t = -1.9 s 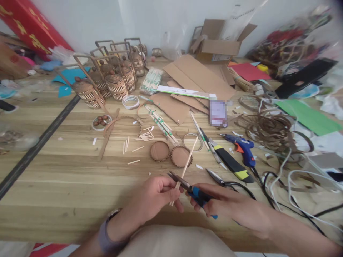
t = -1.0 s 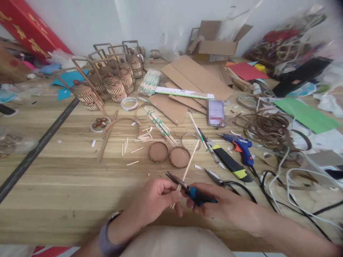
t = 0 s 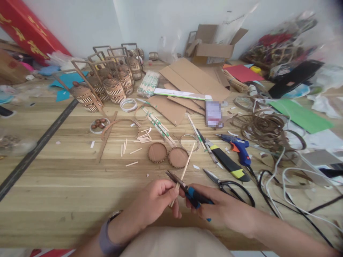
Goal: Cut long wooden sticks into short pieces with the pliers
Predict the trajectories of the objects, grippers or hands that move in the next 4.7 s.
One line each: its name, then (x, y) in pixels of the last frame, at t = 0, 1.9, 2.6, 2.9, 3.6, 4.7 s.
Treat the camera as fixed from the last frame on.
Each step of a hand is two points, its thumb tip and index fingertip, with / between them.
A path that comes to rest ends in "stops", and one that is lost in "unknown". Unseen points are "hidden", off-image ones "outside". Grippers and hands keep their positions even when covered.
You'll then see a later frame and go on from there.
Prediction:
blue and black pliers: (190, 193) (191, 200) (191, 200) (191, 200) (191, 200) (194, 196)
wooden stick with bunch of short pieces: (183, 174) (174, 176) (175, 182) (176, 184) (169, 160) (159, 163)
left hand: (187, 184)/(188, 204) (166, 179)/(172, 184) (182, 176)/(177, 189) (183, 181)/(179, 191) (175, 168)/(176, 174) (164, 168)/(163, 173)
right hand: (201, 214)/(189, 207) (178, 172)/(179, 180) (185, 184)/(179, 191) (180, 182)/(182, 187) (165, 192)/(164, 167) (206, 209)/(196, 192)

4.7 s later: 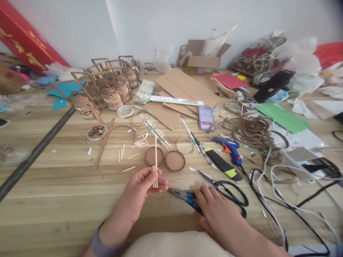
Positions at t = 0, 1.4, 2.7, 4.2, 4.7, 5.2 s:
blue and black pliers: (191, 198) (184, 189) (185, 191) (182, 198) (184, 201) (184, 201)
wooden stick with bunch of short pieces: (156, 166) (176, 178) (176, 178) (167, 170) (171, 182) (168, 183)
left hand: (160, 170)/(160, 176) (178, 185)/(179, 198) (177, 183)/(176, 197) (164, 176)/(166, 188) (162, 186)/(169, 188) (167, 183)/(162, 197)
right hand: (203, 210)/(193, 194) (200, 212)/(183, 203) (197, 212)/(183, 203) (180, 208)/(176, 187) (176, 177)/(181, 184) (176, 176)/(178, 184)

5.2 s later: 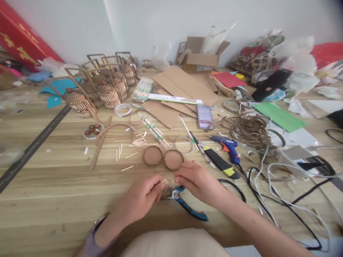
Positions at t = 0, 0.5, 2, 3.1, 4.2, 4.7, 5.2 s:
blue and black pliers: (183, 198) (183, 198) (181, 198) (185, 193) stops
wooden stick with bunch of short pieces: (167, 182) (168, 186) (160, 171) (168, 186) (169, 184) stops
left hand: (166, 182)/(160, 197) (176, 180)/(173, 193) (165, 169)/(165, 176) (171, 185)/(169, 203) (174, 184)/(170, 201) (173, 180)/(170, 199) (174, 182)/(172, 201)
right hand: (175, 176)/(177, 183) (178, 185)/(175, 191) (190, 208)/(182, 185) (192, 207)/(186, 207) (191, 209)/(184, 205) stops

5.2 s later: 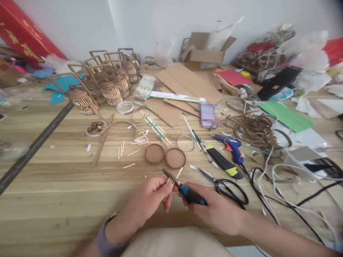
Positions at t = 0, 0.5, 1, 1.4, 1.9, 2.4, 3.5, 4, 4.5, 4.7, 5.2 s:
wooden stick with bunch of short pieces: (172, 181) (146, 165) (169, 180) (167, 178) (165, 176) (164, 177) (166, 186) (164, 175) (162, 174) (158, 174) (147, 167)
left hand: (176, 180)/(174, 199) (148, 165)/(145, 184) (168, 181)/(166, 195) (159, 181)/(164, 184) (153, 181)/(159, 183) (151, 182)/(159, 182) (176, 182)/(174, 188) (171, 170)/(170, 173) (171, 171)/(171, 176) (166, 168)/(165, 179) (143, 163)/(148, 161)
right hand: (194, 208)/(186, 205) (190, 205)/(178, 187) (178, 179)/(174, 173) (173, 176)/(177, 184) (171, 175)/(174, 182) (168, 175)/(173, 182) (168, 193)/(167, 201) (168, 186)/(167, 169) (167, 184)/(163, 171) (167, 187)/(162, 171) (174, 178)/(170, 171)

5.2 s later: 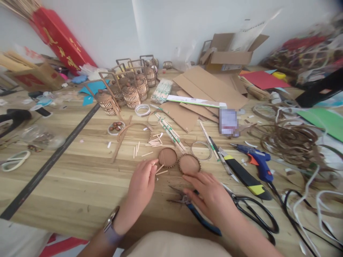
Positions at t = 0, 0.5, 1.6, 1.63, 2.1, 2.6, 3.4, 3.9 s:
wooden stick with bunch of short pieces: (160, 171) (145, 164) stops
long wooden chopstick: hidden (171, 133) (168, 173) (168, 172) (165, 177) (148, 166) (188, 197) (215, 147)
long wooden chopstick: hidden (172, 133) (170, 174) (169, 173) (168, 179) (151, 168) (192, 201) (220, 162)
clear and green chopstick wrapper: hidden (171, 133) (173, 177) (173, 177) (170, 182) (211, 173) (275, 158) (275, 158)
short wooden guide piece: hidden (177, 176) hidden hidden hidden hidden (159, 172) (175, 179)
left hand: (156, 166)/(161, 165) (175, 178)/(176, 189) (169, 163)/(173, 174) (170, 164)/(174, 175) (138, 149)/(145, 158) (130, 152)/(132, 156) (175, 167)/(174, 171) (180, 173)/(179, 186)
right hand: (187, 186)/(183, 178) (179, 145)/(182, 146) (189, 193)/(190, 210) (189, 192)/(189, 209) (198, 197)/(196, 213) unknown

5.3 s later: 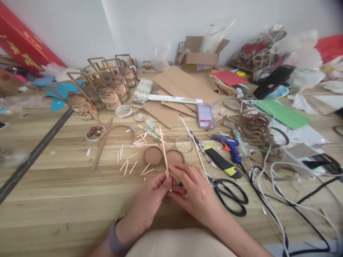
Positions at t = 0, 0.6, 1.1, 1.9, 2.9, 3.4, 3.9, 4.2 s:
blue and black pliers: (181, 186) (181, 186) (194, 203) (187, 192) stops
long wooden chopstick: (165, 158) (156, 155) (145, 154) (175, 172) (179, 176) stops
short wooden guide piece: (168, 180) (159, 179) (147, 178) (169, 192) (171, 196) stops
left hand: (177, 175)/(182, 179) (164, 173)/(165, 182) (153, 172)/(155, 179) (179, 188)/(184, 201) (182, 192)/(188, 212) (179, 189)/(186, 206) (179, 189)/(186, 204) (180, 189)/(187, 207)
right hand: (171, 186)/(167, 169) (190, 215)/(183, 185) (204, 213)/(190, 200) (203, 215)/(188, 205) (200, 216)/(186, 208) (201, 216)/(185, 207) stops

